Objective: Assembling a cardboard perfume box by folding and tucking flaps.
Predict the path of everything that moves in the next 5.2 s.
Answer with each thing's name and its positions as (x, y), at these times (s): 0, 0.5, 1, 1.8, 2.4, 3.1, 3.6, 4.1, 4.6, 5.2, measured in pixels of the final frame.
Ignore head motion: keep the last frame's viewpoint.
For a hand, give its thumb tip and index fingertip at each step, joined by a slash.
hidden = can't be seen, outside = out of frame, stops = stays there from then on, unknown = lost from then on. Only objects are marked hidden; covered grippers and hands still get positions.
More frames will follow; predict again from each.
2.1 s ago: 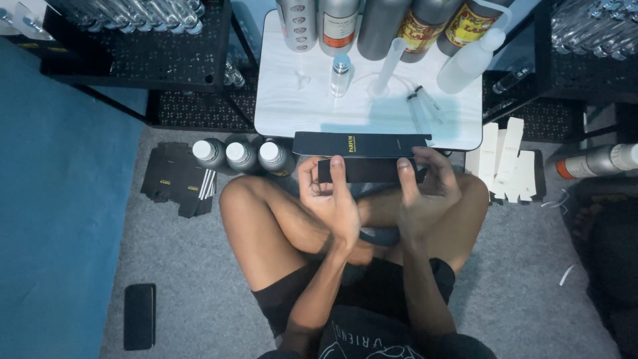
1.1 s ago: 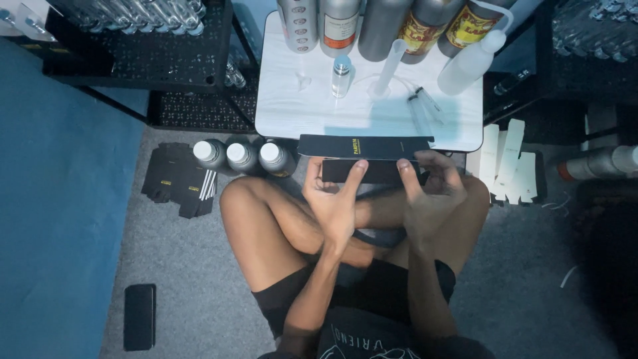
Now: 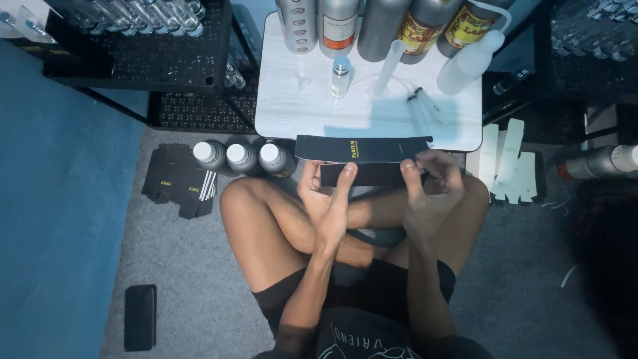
black cardboard perfume box: (367, 161) (364, 159) (363, 160) (360, 160) (358, 158) (351, 164) (351, 163) (361, 165) (369, 158) (370, 164)
left hand: (356, 162)/(342, 163) (346, 162)/(337, 161) (340, 159)/(335, 160) (332, 161)/(329, 163) (328, 160)/(325, 166) (322, 166)/(320, 172) (323, 167)/(321, 171) (325, 172)/(326, 178) (333, 176)/(295, 168) (389, 188)/(366, 132)
right hand: (404, 155)/(421, 157) (407, 159)/(423, 155) (405, 172)/(424, 160) (388, 168)/(441, 159) (400, 163)/(447, 157) (407, 162)/(438, 160) (403, 162)/(447, 154) (400, 166)/(454, 158) (401, 163)/(441, 157) (409, 170)/(456, 154)

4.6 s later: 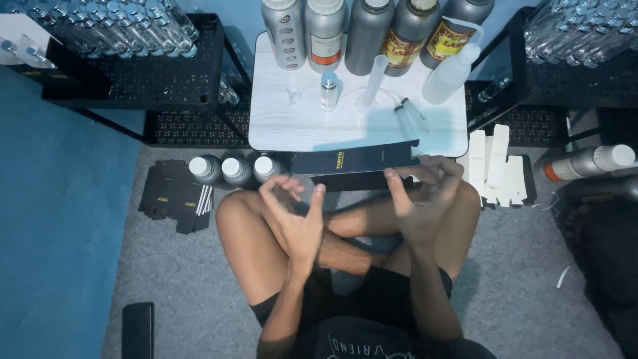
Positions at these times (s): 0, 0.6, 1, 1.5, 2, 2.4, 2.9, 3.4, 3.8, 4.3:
black cardboard perfume box: (357, 167) (358, 172) (353, 172) (362, 173) (362, 172) (355, 171) (350, 174) (350, 176) (358, 184) (359, 183)
left hand: (323, 185)/(287, 178) (377, 194)/(352, 142) (372, 213)/(337, 145) (379, 195)/(350, 147) (372, 187)/(346, 147) (367, 177)/(343, 138) (359, 179)/(336, 139) (362, 187)/(341, 141) (364, 196)/(347, 149) (367, 202)/(346, 150)
right hand: (388, 170)/(424, 163) (392, 176)/(434, 159) (381, 182)/(397, 163) (371, 188)/(378, 173) (368, 181)/(368, 160) (368, 175)/(365, 155) (364, 178)/(358, 165) (362, 177)/(365, 181) (361, 181)/(367, 184) (362, 184)/(363, 187)

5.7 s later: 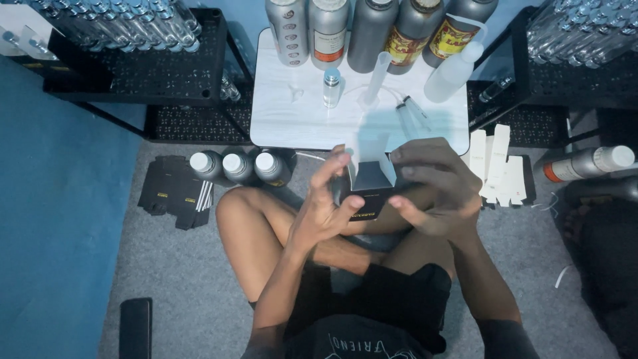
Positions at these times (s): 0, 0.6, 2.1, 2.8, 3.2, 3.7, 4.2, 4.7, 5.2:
black cardboard perfume box: (370, 183) (364, 178) (353, 184) (360, 182) (359, 182) (359, 181) (361, 178) (372, 164) (380, 155)
left hand: (365, 200)/(346, 156) (359, 198)/(365, 162) (341, 160)/(341, 119) (383, 191)/(371, 162) (384, 189)/(371, 163) (377, 192)/(367, 175) (374, 181)/(371, 173) (366, 171)/(364, 158) (368, 165)/(369, 150)
right hand: (386, 190)/(401, 172) (378, 186)/(389, 176) (371, 181)/(365, 174) (385, 187)/(375, 162) (391, 181)/(385, 165) (385, 187)/(383, 169) (388, 180)/(386, 165) (391, 167)/(390, 154) (394, 162)/(392, 150)

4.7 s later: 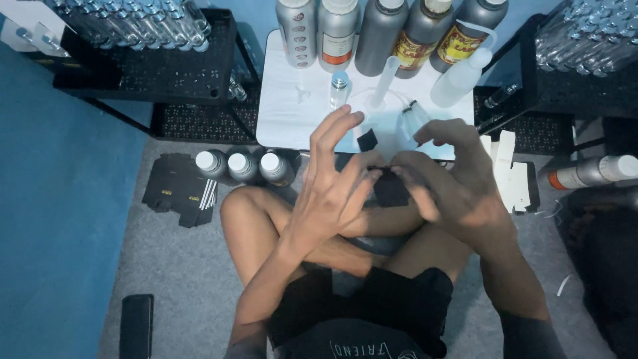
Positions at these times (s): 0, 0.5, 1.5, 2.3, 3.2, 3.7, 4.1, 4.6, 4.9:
black cardboard perfume box: (384, 168) (392, 159) (387, 150) (384, 152) (386, 155) (382, 157) (377, 156) stops
left hand: (378, 174)/(376, 162) (379, 168)/(381, 154) (376, 165)/(383, 154) (392, 174)/(374, 115) (396, 175)/(375, 116) (389, 174)/(368, 117) stops
right hand: (402, 172)/(401, 159) (405, 166)/(404, 154) (400, 169)/(403, 156) (399, 168)/(396, 152) (389, 170)/(393, 155) (414, 162)/(402, 161) (408, 161)/(399, 156) (393, 176)/(395, 161) (384, 176)/(391, 166)

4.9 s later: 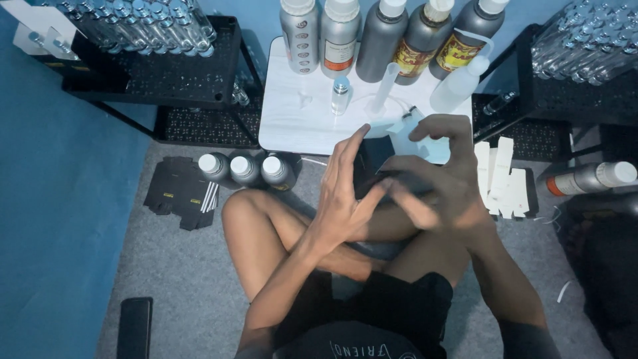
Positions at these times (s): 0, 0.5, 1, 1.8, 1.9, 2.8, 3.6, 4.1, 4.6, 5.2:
left hand: (392, 179)/(366, 123) (385, 176)/(359, 128) (387, 178)/(350, 144) (390, 197)/(379, 184) (390, 197)/(377, 181) (398, 190)/(379, 177) (389, 174)/(379, 152) (377, 175)/(380, 156) (379, 176)/(382, 162) (376, 176)/(375, 171)
right hand: (385, 180)/(393, 170) (385, 183)/(394, 162) (387, 175)/(386, 173) (414, 185)/(412, 172) (414, 180)/(411, 172) (400, 174)/(401, 168) (381, 171)/(389, 153) (386, 180)/(389, 161) (389, 177)/(389, 167) (394, 182)/(390, 167)

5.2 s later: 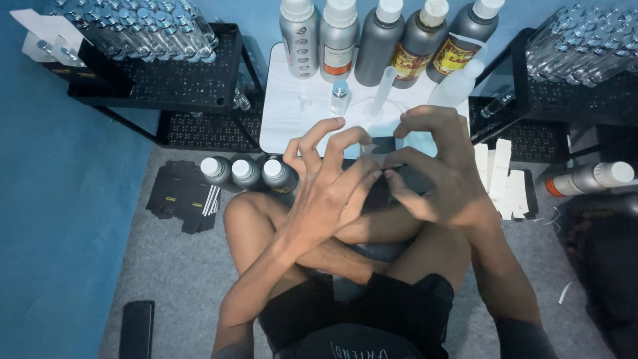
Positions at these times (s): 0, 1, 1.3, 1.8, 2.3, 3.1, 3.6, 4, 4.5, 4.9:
black cardboard perfume box: (382, 157) (388, 158) (392, 160) (395, 161) (399, 155) (379, 168) (372, 165) (367, 166) (364, 167) (361, 169)
left hand: (375, 175)/(374, 171) (371, 176)/(365, 170) (374, 194)/(373, 175) (377, 198)/(378, 174) (378, 178)/(379, 158) (372, 182)/(365, 126) (393, 204)/(369, 127) (385, 197)/(360, 139) (381, 196)/(360, 140) (377, 194)/(354, 141)
right hand: (393, 181)/(389, 166) (396, 181)/(396, 167) (398, 181)/(401, 174) (399, 184)/(401, 175) (402, 180)/(407, 170) (397, 180)/(409, 154) (385, 177)/(394, 146) (380, 184)/(377, 156) (374, 185)/(375, 173) (376, 186)/(374, 169)

